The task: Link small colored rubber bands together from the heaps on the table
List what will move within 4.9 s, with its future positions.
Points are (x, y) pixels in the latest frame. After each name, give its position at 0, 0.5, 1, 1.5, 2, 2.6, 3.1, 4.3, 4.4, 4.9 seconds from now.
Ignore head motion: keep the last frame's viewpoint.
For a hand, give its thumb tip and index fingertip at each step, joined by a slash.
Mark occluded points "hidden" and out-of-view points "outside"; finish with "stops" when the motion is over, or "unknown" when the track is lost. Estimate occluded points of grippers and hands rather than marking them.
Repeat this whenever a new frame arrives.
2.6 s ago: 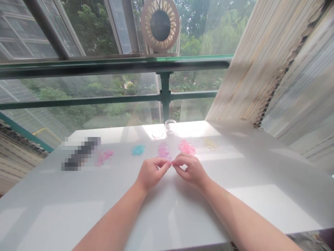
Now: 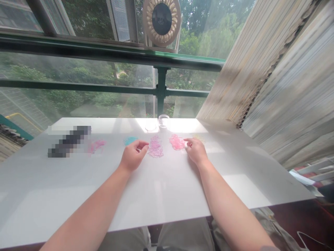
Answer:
small purple rubber band: hidden hidden hidden hidden hidden hidden (105, 152) (153, 156) (154, 156) (158, 155)
left hand: (148, 147)/(147, 146) (138, 140)/(141, 142) (187, 138)/(186, 139) (102, 154)/(100, 152) (101, 155)/(103, 157) (102, 154)/(103, 157) (103, 154)/(105, 154) (152, 156)/(150, 159) (153, 156)/(151, 160) (153, 157)/(155, 159)
right hand: (189, 145)/(184, 141) (178, 148)/(181, 154) (172, 155)/(176, 161) (170, 156)/(177, 162) (169, 156)/(176, 163) (166, 161)/(172, 167) (165, 162)/(171, 168) (163, 162)/(161, 160) stops

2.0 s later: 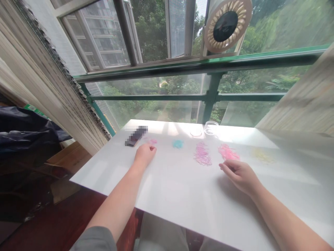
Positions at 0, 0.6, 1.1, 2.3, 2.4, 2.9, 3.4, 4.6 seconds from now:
small purple rubber band: hidden hidden (157, 148) (201, 161) (202, 161) (206, 161) (206, 163) (199, 154)
left hand: (155, 150)/(155, 152) (155, 149)/(155, 151) (156, 149)/(157, 149) (199, 160)/(197, 164) (201, 161)/(198, 165) (202, 162)/(203, 164) (202, 165)/(203, 166) (198, 156)/(198, 155)
right hand: (221, 166)/(228, 175) (218, 170)/(224, 179) (216, 170)/(223, 180) (212, 170)/(209, 167) (212, 169)/(209, 165) (212, 167)/(209, 168) (211, 166)/(209, 168) (217, 162)/(216, 166)

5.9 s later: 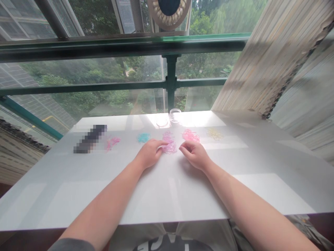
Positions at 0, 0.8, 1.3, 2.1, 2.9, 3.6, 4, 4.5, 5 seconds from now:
left hand: (161, 149)/(169, 145) (163, 150)/(171, 139) (164, 152)/(172, 139) (165, 152)/(172, 139) (156, 145)/(160, 139) (158, 146)/(161, 144) (132, 152)/(132, 155) (112, 152)/(112, 150) (107, 148)/(109, 148)
right hand: (182, 149)/(181, 152) (181, 149)/(180, 151) (180, 151)/(179, 154) (179, 152)/(170, 150) (186, 149)/(178, 146) (180, 155)/(187, 160) (179, 157)/(184, 161) stops

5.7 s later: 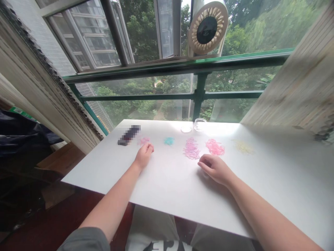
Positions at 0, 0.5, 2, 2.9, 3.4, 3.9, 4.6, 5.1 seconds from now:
small pink rubber bands: (153, 148) (197, 160) (200, 163) (198, 160) (197, 161) (198, 160) stops
left hand: (153, 147)/(154, 151) (197, 158)/(197, 162) (152, 140)/(153, 138) (197, 161)/(199, 162) (195, 163)/(194, 164) (194, 164)/(192, 165) stops

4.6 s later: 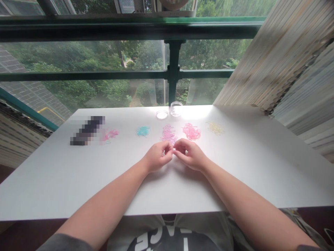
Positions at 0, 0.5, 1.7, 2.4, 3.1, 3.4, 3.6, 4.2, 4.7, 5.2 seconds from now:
small pink rubber bands: (174, 149) (175, 148) (174, 149) (174, 147) (168, 139) hidden hidden hidden hidden hidden
left hand: (171, 153)/(170, 155) (171, 155)/(169, 156) (171, 153)/(169, 154) (170, 151)/(169, 153) (165, 140)/(167, 141) (165, 140)/(167, 140) (165, 140)/(168, 138) (166, 140)/(169, 139) (166, 140)/(169, 137) (171, 141)/(171, 138)
right hand: (176, 154)/(177, 152) (178, 152)/(181, 153) (175, 154)/(179, 154) (178, 149)/(180, 153) (179, 150)/(181, 149) (179, 150)/(179, 147) (180, 148)/(180, 146) (179, 149)/(168, 138) (179, 146)/(175, 132) (178, 145)/(177, 132)

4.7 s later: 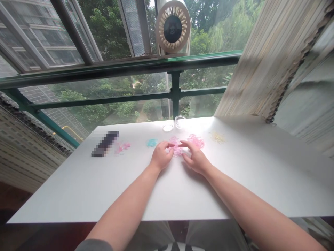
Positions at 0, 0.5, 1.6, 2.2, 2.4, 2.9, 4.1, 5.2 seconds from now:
small pink rubber band: hidden (178, 148) (184, 154) (182, 157) (182, 158) (184, 157) (181, 154) (184, 151)
left hand: (173, 150)/(175, 147) (178, 150)/(177, 148) (182, 156)/(184, 153) (180, 157)/(181, 156) (181, 159)/(181, 158) (182, 158)/(182, 159) (180, 154)/(178, 154) (166, 151)/(166, 149)
right hand: (184, 155)/(180, 142) (184, 153)/(182, 142) (184, 154)/(186, 154) (184, 159)/(186, 159) (184, 160)/(186, 160) (185, 157)/(188, 157) (184, 156)/(183, 157) (187, 153)/(184, 154)

